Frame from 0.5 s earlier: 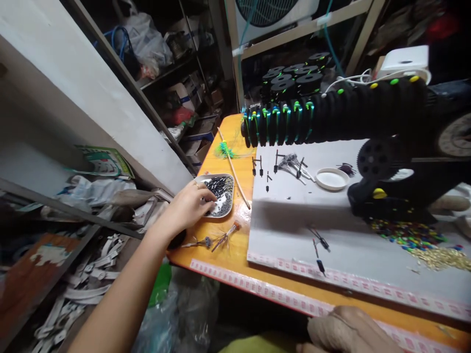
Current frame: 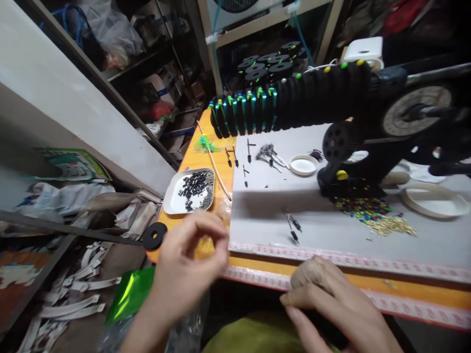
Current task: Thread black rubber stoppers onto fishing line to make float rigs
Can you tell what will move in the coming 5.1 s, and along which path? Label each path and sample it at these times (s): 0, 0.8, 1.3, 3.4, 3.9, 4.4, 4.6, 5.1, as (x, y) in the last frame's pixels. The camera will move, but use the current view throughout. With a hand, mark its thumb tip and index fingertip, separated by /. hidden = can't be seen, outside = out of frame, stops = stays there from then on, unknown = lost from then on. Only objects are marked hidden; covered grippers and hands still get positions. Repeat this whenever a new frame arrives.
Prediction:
fishing line rig with black float holder: (294, 235) (280, 254) (287, 251) hidden (283, 237) (282, 235) (280, 235) (286, 237)
left hand: (222, 235)/(222, 239) (296, 322)/(273, 308) (286, 325)/(265, 300) unknown
right hand: (299, 300)/(294, 318) (324, 350)/outside (304, 330)/outside (402, 286)/(365, 269) (398, 281)/(388, 272) (376, 307)/(368, 283) (391, 324)/(372, 316) (340, 325)/(337, 326)

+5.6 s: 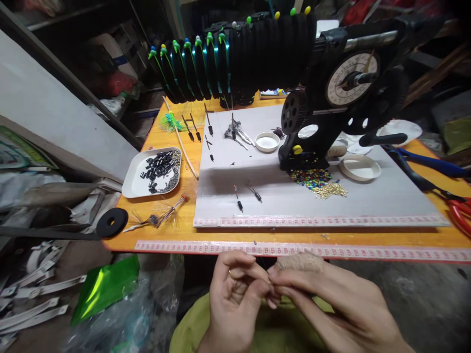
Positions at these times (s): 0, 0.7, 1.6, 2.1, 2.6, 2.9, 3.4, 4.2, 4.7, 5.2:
fishing line rig with black float holder: (240, 205) (241, 214) (245, 224) (249, 223) (255, 218) (258, 223) (254, 224) (236, 219) stops
left hand: (261, 280)/(250, 267) (274, 303)/(283, 304) (263, 283)/(252, 263) (268, 292)/(288, 273) (249, 256)/(255, 271) (255, 259)/(254, 249) (277, 255)/(296, 242) (253, 244)/(263, 247) (253, 237)/(259, 244) (262, 241)/(270, 246)
right hand: (290, 286)/(276, 286) (300, 313)/(299, 337) (274, 269)/(286, 273) (268, 265)/(283, 267) (287, 261)/(281, 253) (294, 263)/(302, 267) (297, 251)/(301, 247) (298, 259)/(267, 245) (302, 247)/(304, 248) (283, 258)/(259, 255)

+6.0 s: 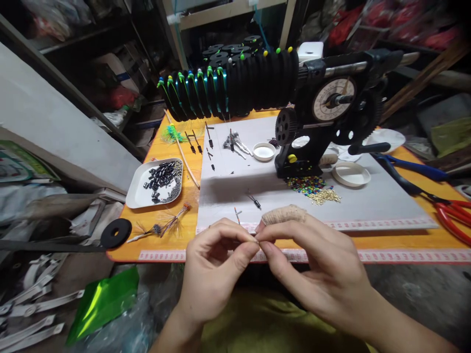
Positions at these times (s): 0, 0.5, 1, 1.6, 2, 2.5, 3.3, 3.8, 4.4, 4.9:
fishing line rig with black float holder: (240, 223) (234, 221) (243, 221) (238, 224) (235, 230) (233, 227) (246, 229) (246, 231) (237, 226) (242, 224)
left hand: (256, 243)/(257, 251) (253, 245)/(260, 244) (248, 240)/(249, 245) (252, 245)/(255, 246) (245, 255)/(248, 251) (250, 254)/(254, 254) (253, 251)/(252, 253) (259, 256)/(258, 258) (247, 247)/(262, 244) (252, 242)/(257, 234)
right hand: (271, 244)/(260, 245) (271, 242)/(266, 250) (260, 239)/(252, 238) (265, 242)/(258, 238) (267, 245)/(263, 248) (263, 251)/(259, 258) (269, 256)/(258, 243) (272, 251)/(264, 255) (274, 247)/(270, 253) (276, 244)/(275, 247)

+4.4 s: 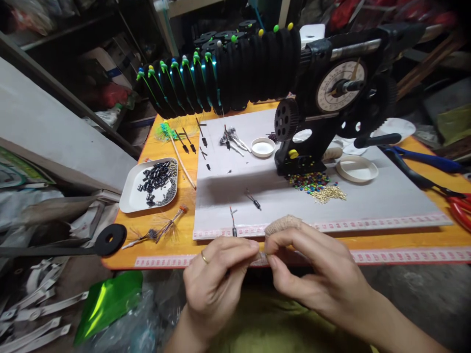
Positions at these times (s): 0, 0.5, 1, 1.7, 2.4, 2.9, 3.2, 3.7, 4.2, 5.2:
fishing line rig with black float holder: (235, 231) (241, 228) (245, 228) (253, 204) (260, 208) (267, 209) (267, 210) (270, 209) (268, 208) (278, 226)
left hand: (247, 254)/(262, 252) (251, 247)/(256, 240) (247, 251)/(260, 247) (253, 227)/(256, 230) (254, 228)/(258, 231) (252, 227)/(258, 231) (252, 228)/(259, 231) (253, 230)/(257, 230) (255, 232)/(261, 236) (294, 232)/(302, 253)
right hand: (276, 254)/(272, 261) (278, 248)/(276, 253) (281, 247)/(280, 254) (278, 224)/(274, 225) (293, 226)/(289, 228) (301, 227)/(298, 228) (301, 226)/(297, 227) (297, 227)/(295, 227) (302, 229)/(299, 230) (305, 287)/(303, 293)

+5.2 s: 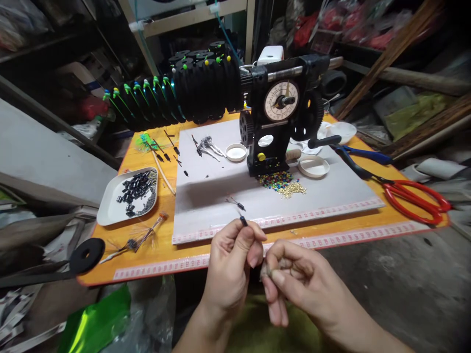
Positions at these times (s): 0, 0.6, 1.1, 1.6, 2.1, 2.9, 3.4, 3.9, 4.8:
red-handled scissors: (405, 195) (405, 195) (405, 195) (406, 195) (342, 315) (303, 310) (330, 276) (388, 202) hidden
fishing line rig with black float holder: (244, 222) (231, 242) (233, 232) (230, 233) (236, 237) (237, 238) (229, 239) (223, 245) (217, 217)
left hand: (253, 225)/(262, 243) (248, 246)/(264, 256) (256, 231)/(266, 246) (256, 236)/(267, 243) (252, 240)/(268, 249) (246, 240)/(261, 250) (238, 252)/(255, 262) (226, 284)/(247, 301) (183, 143)/(178, 138)
right hand: (265, 272)/(267, 279) (264, 286)/(263, 298) (287, 303)/(252, 317) (405, 210)/(391, 189) (327, 305)/(302, 277) (280, 325)/(262, 292) unknown

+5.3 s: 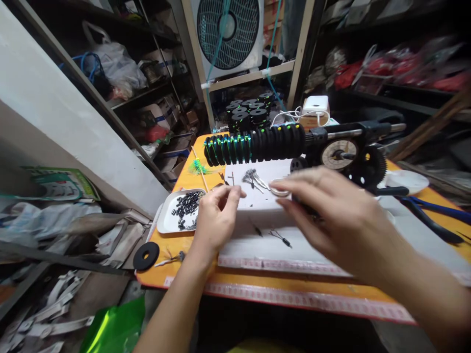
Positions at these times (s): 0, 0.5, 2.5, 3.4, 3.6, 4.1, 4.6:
fishing line rig with black float holder: hidden (234, 196) (251, 219) (250, 214) (242, 217) (244, 217) (248, 215)
left hand: (241, 185)/(244, 198) (249, 288)/(257, 311) (186, 210)/(189, 212) (236, 277)/(243, 283) (237, 277)/(244, 284) (239, 280)/(244, 284) (238, 282)/(243, 287)
right hand: (280, 202)/(270, 187) (238, 114)/(259, 128) (259, 271)/(247, 269) (262, 289)/(262, 307) (263, 293)/(263, 311) (262, 293)/(259, 312) (262, 282)/(256, 300)

